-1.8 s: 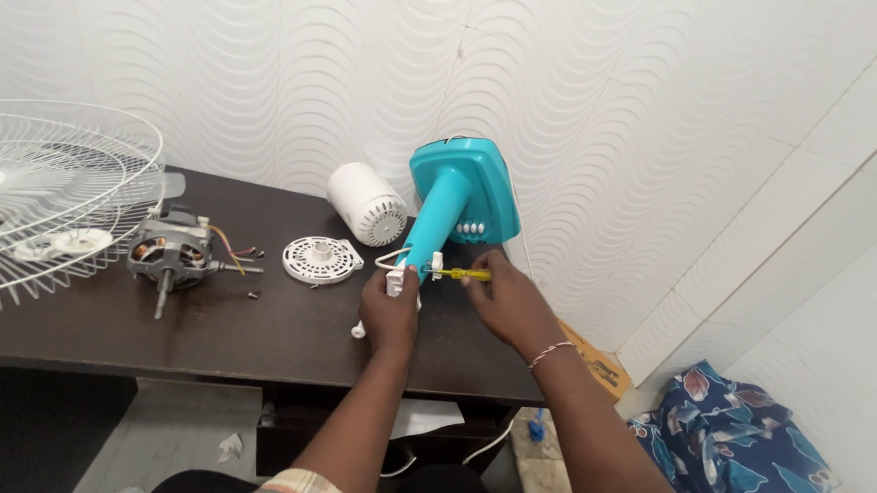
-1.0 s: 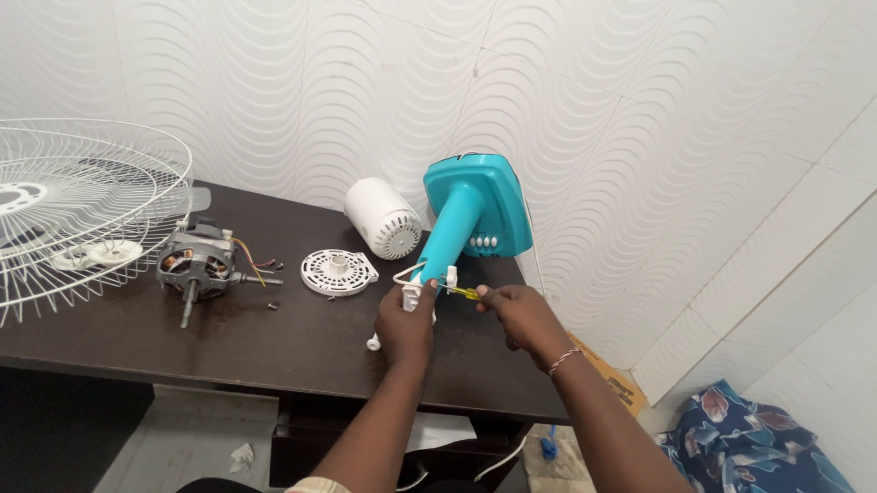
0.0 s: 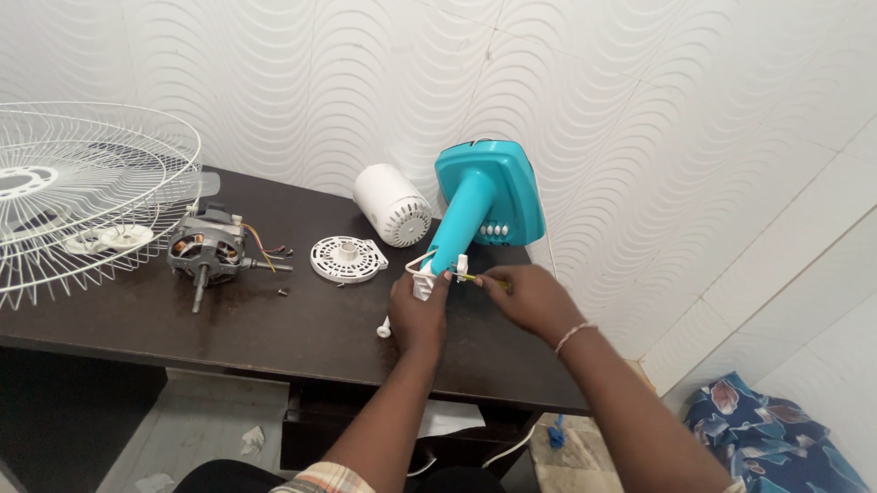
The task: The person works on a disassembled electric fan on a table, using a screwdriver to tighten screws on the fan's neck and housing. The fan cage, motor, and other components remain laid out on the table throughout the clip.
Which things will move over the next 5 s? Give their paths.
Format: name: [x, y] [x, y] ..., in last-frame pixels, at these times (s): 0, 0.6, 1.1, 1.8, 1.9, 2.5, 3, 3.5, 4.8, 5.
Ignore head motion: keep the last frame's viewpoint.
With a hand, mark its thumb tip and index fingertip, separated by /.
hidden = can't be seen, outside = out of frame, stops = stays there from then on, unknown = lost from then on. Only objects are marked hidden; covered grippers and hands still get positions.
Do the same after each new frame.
teal fan base with neck: [473, 201] [481, 205] [494, 208] stops
yellow screwdriver: [476, 279] [478, 285] [487, 295] [489, 295] [484, 296] [487, 292] stops
white plastic bolt: [385, 327] [385, 327] [385, 327] [385, 327] [385, 327] [359, 304] [353, 282] stops
left hand: [447, 274]/[427, 267] [454, 280]/[431, 269] [457, 287]/[434, 266] [461, 284]/[432, 267] [462, 283]/[432, 267] [458, 279]/[429, 268] [459, 282]/[428, 271] [466, 290]/[430, 270] stops
right hand: [479, 283]/[484, 281] [488, 279]/[478, 300] [502, 291]/[496, 301] [483, 300]/[497, 290] [477, 304]/[494, 286] [476, 287]/[483, 268] [473, 304]/[486, 298] [477, 303]/[488, 272] [478, 303]/[497, 267] [472, 306]/[485, 313]

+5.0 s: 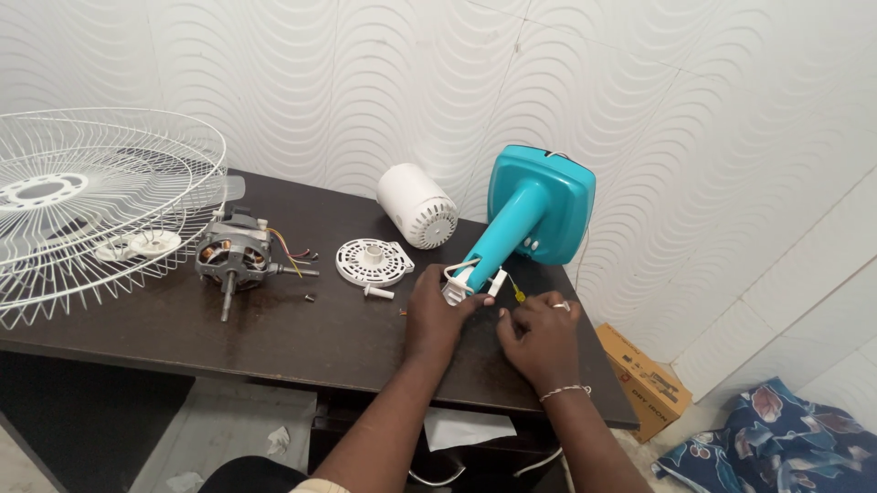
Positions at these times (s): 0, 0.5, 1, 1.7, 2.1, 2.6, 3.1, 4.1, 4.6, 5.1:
left hand: [492, 299]/[452, 279] [489, 301]/[421, 238] [488, 304]/[420, 238] [489, 302]/[432, 241] [484, 302]/[435, 236] [485, 300]/[441, 239] stops
right hand: [500, 314]/[512, 321] [499, 319]/[507, 279] [502, 320]/[517, 274] [509, 313]/[518, 269] [498, 318]/[520, 262] [513, 321]/[496, 285] [511, 316]/[542, 258] [505, 321]/[514, 273] [503, 318]/[522, 263] [504, 319]/[527, 265]

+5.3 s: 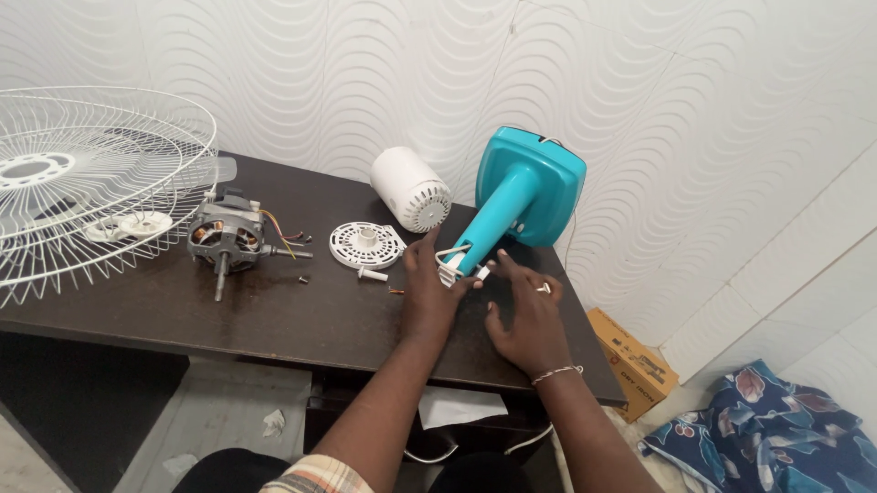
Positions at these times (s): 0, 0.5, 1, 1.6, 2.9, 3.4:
teal fan base with neck: [514, 193] [517, 194] [516, 195] [513, 193] [524, 199] [539, 206]
left hand: [478, 284]/[435, 228] [478, 284]/[436, 228] [478, 284]/[436, 228] [477, 282]/[435, 228] [483, 292]/[467, 253] [484, 303]/[479, 262]
right hand: [493, 308]/[504, 253] [494, 306]/[506, 250] [493, 308]/[504, 253] [490, 309]/[491, 290] [493, 287]/[497, 276] [510, 284]/[515, 279]

